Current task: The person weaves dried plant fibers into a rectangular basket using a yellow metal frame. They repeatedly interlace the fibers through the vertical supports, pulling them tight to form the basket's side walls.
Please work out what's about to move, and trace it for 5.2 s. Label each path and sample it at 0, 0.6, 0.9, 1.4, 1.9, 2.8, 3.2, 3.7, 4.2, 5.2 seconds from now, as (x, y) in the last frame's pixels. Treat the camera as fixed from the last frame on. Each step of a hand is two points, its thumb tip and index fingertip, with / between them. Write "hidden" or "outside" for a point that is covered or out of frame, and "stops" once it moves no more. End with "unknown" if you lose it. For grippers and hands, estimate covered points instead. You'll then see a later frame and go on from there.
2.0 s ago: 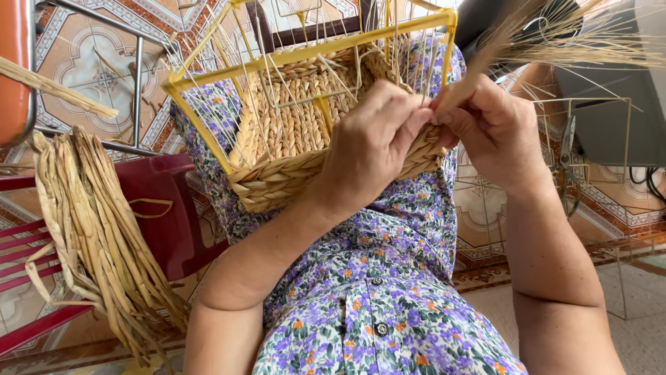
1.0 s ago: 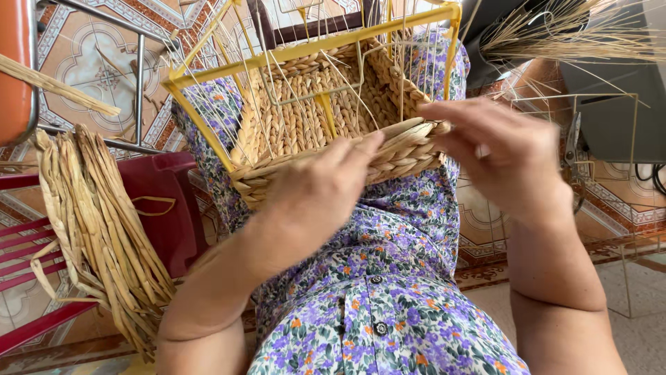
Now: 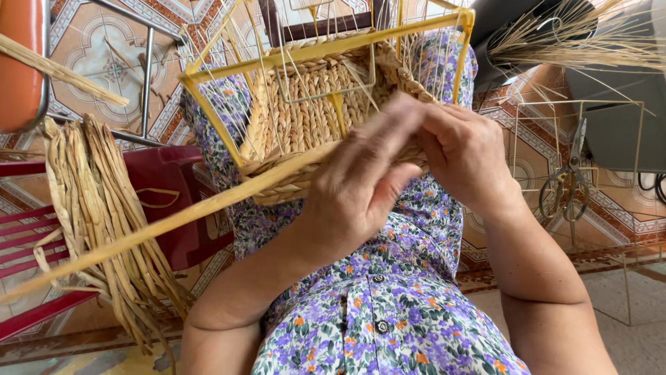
woven basket with yellow metal frame: (325, 109) (328, 107) (328, 105) (326, 115) (328, 111) (339, 113) (335, 115) (338, 117) stops
long dried fiber strand: (198, 211) (252, 170) (200, 186) (234, 191) (372, 166) (251, 205) (249, 207) (244, 72) (200, 146) (197, 221)
short dried fiber strand: hidden hidden hidden (444, 69) (365, 146) (298, 152) hidden hidden hidden hidden
left hand: (407, 174)/(397, 126) (366, 163)/(398, 119) (346, 155)/(349, 140) (413, 131)/(403, 119) (346, 159)/(334, 148) (371, 150)/(356, 140) (364, 141)/(356, 142) (374, 142)/(371, 153) (382, 184)/(379, 170) (338, 186)/(319, 165)
right hand: (418, 125)/(411, 115) (441, 104)/(441, 90) (395, 134)/(394, 117) (418, 118)/(418, 114) (403, 128)/(404, 129) (385, 145)/(384, 136) (384, 151)/(383, 144) (400, 138)/(401, 131) (383, 143)/(383, 140) (363, 158)/(364, 141)

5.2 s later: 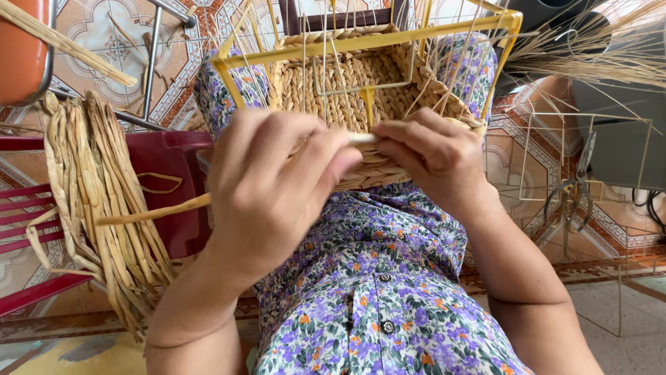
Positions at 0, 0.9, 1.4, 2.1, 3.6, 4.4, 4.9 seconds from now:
woven basket with yellow metal frame: (359, 96) (357, 99) (352, 109) (394, 89) (347, 95) (356, 91) (358, 90)
long dried fiber strand: (193, 204) (364, 168) (332, 203) (332, 203) (246, 183) (255, 182) (259, 182)
tapered dried fiber strand: hidden hidden hidden hidden (351, 167) (352, 123) (297, 231)
left hand: (357, 170)/(338, 145) (356, 124)/(356, 118) (285, 162)/(295, 156) (117, 177)/(106, 184) (347, 184)/(351, 152) (352, 124)/(342, 122) (356, 124)/(349, 119)
right hand: (381, 143)/(383, 123) (376, 130)/(378, 126) (455, 115)/(451, 106) (527, 157)/(515, 158) (389, 169)/(395, 163) (374, 116)/(379, 103) (376, 114)/(377, 100)

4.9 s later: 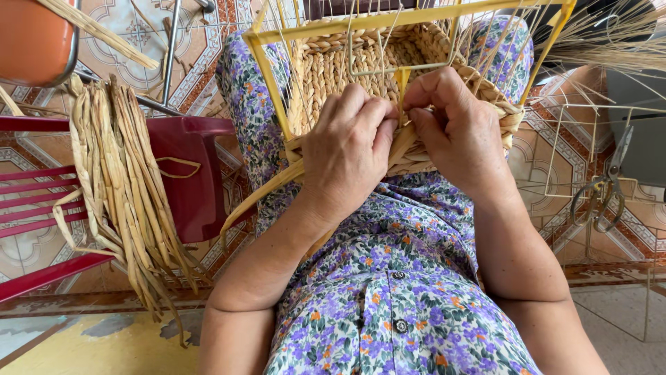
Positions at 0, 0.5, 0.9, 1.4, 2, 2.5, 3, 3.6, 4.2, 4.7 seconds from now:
woven basket with yellow metal frame: (398, 83) (397, 84) (397, 87) (400, 83) (392, 81) (392, 85) (387, 83) (389, 82) (378, 79) (382, 76)
long dried fiber strand: (279, 180) (278, 182) (278, 185) (203, 187) (473, 38) (341, 181) (199, 211) (278, 116) (162, 180) (206, 216)
tapered dried fiber strand: (323, 240) (352, 125) (382, 127) (361, 132) (228, 220) (228, 158) (196, 165) (192, 198) (189, 231) (232, 163)
left hand: (393, 122)/(386, 117) (381, 171)/(385, 114) (375, 165)/(372, 140) (339, 147)/(347, 122) (377, 121)/(369, 117) (319, 147)/(309, 121) (322, 156)/(319, 136) (346, 108)/(329, 102) (334, 146)/(317, 118) (307, 156)/(321, 117)
right hand: (417, 111)/(420, 96) (414, 110)/(416, 99) (416, 116)/(415, 105) (390, 142)/(391, 111) (405, 110)/(406, 96) (386, 105)/(388, 109) (357, 154)/(356, 124) (378, 116)/(382, 101) (349, 135)/(342, 120) (361, 106)/(368, 95)

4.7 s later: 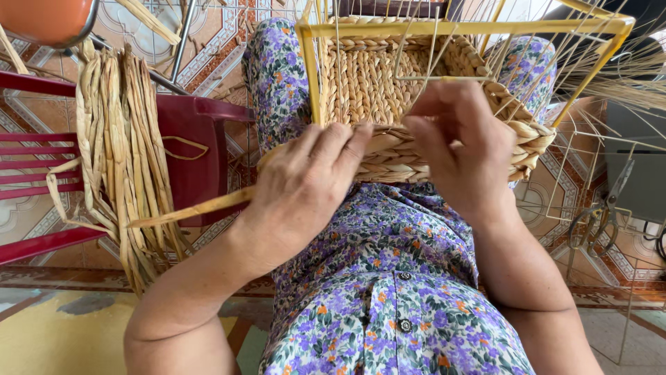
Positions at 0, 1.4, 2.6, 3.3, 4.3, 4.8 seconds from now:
long dried fiber strand: (224, 202) (400, 68) (266, 174) (238, 100) (206, 136) (193, 162)
tapered dried fiber strand: (273, 154) (253, 159) (277, 152) (180, 206) (259, 110) (298, 61)
left hand: (343, 157)/(366, 121) (372, 119)/(366, 110) (245, 202)/(238, 177) (328, 115)/(329, 105) (292, 156)/(312, 122) (322, 170)/(304, 126)
right hand: (408, 117)/(418, 107) (398, 117)/(400, 106) (342, 164)/(335, 127) (366, 118)/(365, 107) (370, 109)/(369, 108) (340, 123)/(343, 105)

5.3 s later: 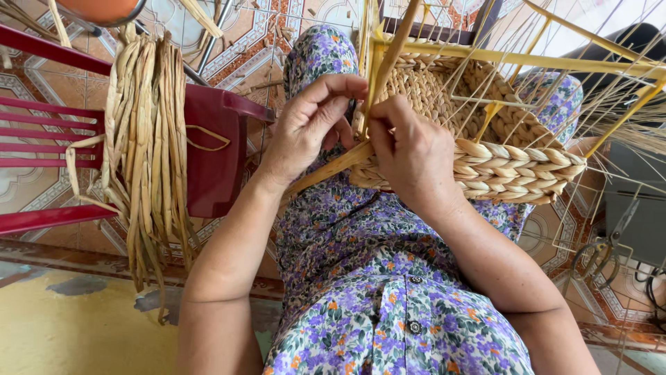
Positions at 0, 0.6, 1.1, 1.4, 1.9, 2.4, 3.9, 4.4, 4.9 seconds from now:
woven basket with yellow metal frame: (473, 109) (475, 105) (472, 109) (472, 105) (537, 96) (474, 38) hidden hidden (379, 42)
long dried fiber strand: (328, 170) (324, 171) (188, 227) (352, 134) (369, 91) (412, 111) (426, 95) stops
tapered dried fiber strand: (393, 52) (294, 121) (271, 123) (232, 131) (381, 112) (481, 122) (456, 114) stops
left hand: (345, 104)/(362, 90) (275, 124)/(288, 115) (337, 146)/(347, 128) (348, 130)/(340, 119) (360, 54)/(371, 42) outside unknown
right hand: (375, 121)/(383, 118) (397, 118)/(391, 88) (392, 129)/(381, 98) (375, 128)/(376, 92) (470, 90)/(490, 68) (619, 83)/(629, 51) outside outside unknown

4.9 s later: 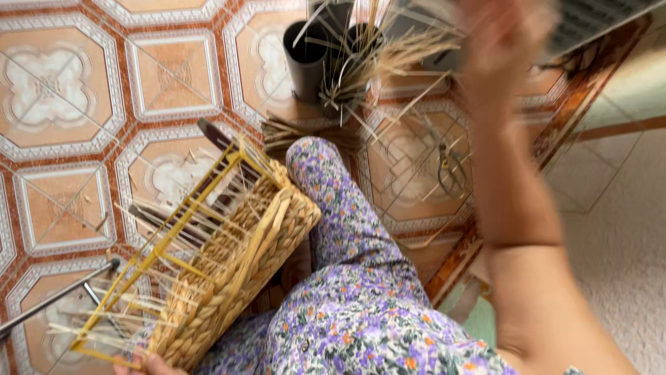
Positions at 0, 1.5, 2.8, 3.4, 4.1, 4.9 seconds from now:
woven basket with yellow metal frame: (203, 255) (196, 272) (199, 266) stops
long dried fiber strand: (250, 255) (297, 200) (270, 214) (272, 204) (262, 221) (202, 309)
tapered dried fiber strand: (276, 224) (251, 167) (301, 240) (311, 238) (316, 229) hidden
left hand: (144, 335)/(110, 341) (278, 224)/(272, 224) (260, 241)/(245, 237) (270, 213)/(249, 220) (232, 263)/(240, 254) (260, 226)/(260, 222)

